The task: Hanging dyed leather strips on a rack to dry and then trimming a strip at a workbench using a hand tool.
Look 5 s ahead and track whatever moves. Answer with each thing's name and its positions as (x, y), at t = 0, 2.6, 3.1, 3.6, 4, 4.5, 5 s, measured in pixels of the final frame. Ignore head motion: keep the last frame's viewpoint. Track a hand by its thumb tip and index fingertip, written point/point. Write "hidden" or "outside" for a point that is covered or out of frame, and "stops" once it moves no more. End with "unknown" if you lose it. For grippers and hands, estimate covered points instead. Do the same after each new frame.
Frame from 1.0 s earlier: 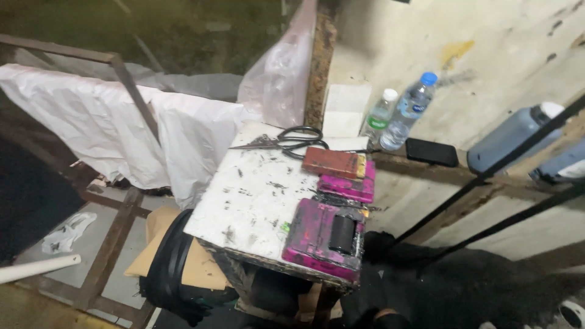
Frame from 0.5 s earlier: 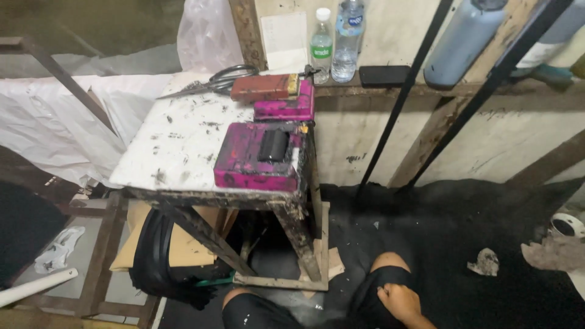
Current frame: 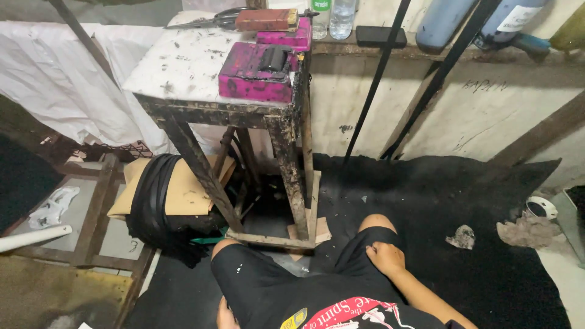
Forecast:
black smartphone: (380, 37) hidden hidden hidden (397, 31) (397, 33) (405, 43)
left hand: (230, 300)/(228, 289) (173, 215)/(158, 212) (179, 218)/(158, 213) (179, 215)/(155, 210) (181, 209)/(154, 206) (188, 203)/(163, 203) (170, 211)/(161, 215)

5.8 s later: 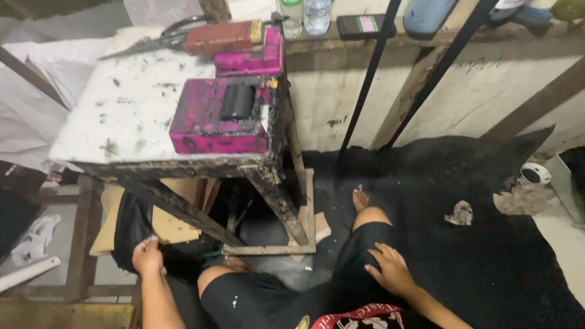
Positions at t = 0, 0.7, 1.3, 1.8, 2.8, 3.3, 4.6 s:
long black leather strip: (142, 218) (160, 253) (178, 292) (213, 326) outside outside outside
left hand: (153, 238)/(150, 241) (202, 299)/(200, 302) outside outside outside outside outside
right hand: (367, 266)/(370, 250) (352, 246)/(356, 231) (393, 224)/(400, 218) (375, 213)/(377, 214) (374, 207)/(380, 205) (377, 205)/(383, 202) (355, 220)/(358, 222)

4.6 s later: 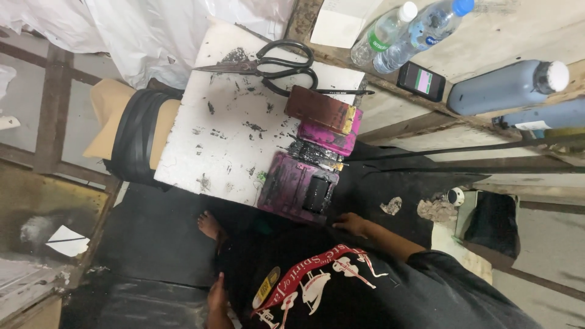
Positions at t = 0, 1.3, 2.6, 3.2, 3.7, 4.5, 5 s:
long black leather strip: (219, 260) (184, 271) (209, 289) (236, 257) (228, 227) (179, 212) (186, 205)
left hand: (222, 270)/(230, 286) (177, 272)/(177, 265) (29, 317)/(35, 287) outside outside outside (4, 228)/(9, 199)
right hand: (335, 224)/(334, 223) (302, 220)/(301, 222) (353, 279)/(333, 268) (411, 250)/(410, 232) (438, 216)/(436, 205) (414, 196)/(446, 172) (402, 199)/(425, 185)

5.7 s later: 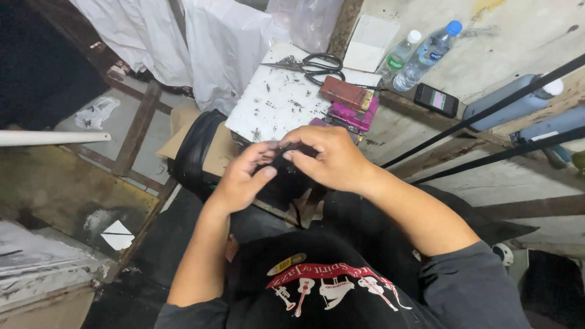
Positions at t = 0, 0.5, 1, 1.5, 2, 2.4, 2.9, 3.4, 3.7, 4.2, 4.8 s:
long black leather strip: (282, 157) (238, 116) (287, 117) (250, 110) (251, 110) (257, 111) (263, 113) (267, 116) (336, 143) (366, 157) (396, 173)
left hand: (271, 166)/(274, 149) (232, 121)/(227, 110) (296, 125)/(298, 112) (312, 130)/(311, 126) (317, 132)/(316, 129) (328, 137)/(328, 133) (332, 139)/(334, 137) (331, 139)/(332, 139) (331, 139)/(331, 139) (331, 144)/(327, 142) (330, 143)/(325, 142)
right hand: (289, 150)/(284, 144) (337, 112)/(339, 108) (336, 130)/(335, 127) (339, 138)/(337, 136) (345, 140)/(342, 140) (352, 145)/(354, 144) (369, 153)/(372, 153) (402, 168)/(405, 169) (430, 181)/(431, 182) (479, 208)/(476, 209) (531, 247)/(532, 243)

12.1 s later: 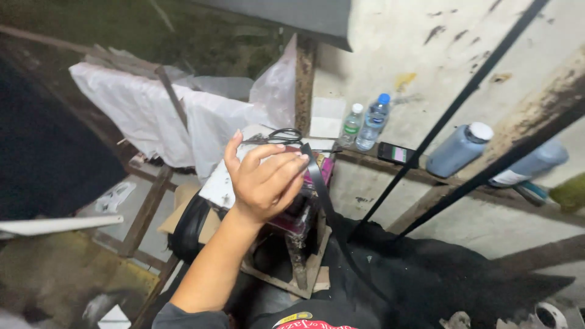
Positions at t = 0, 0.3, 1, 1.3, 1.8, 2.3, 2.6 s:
long black leather strip: (336, 233) (405, 274) (443, 301) (470, 322) outside outside outside
left hand: (305, 170)/(305, 162) (381, 175)/(380, 177) outside outside outside outside outside

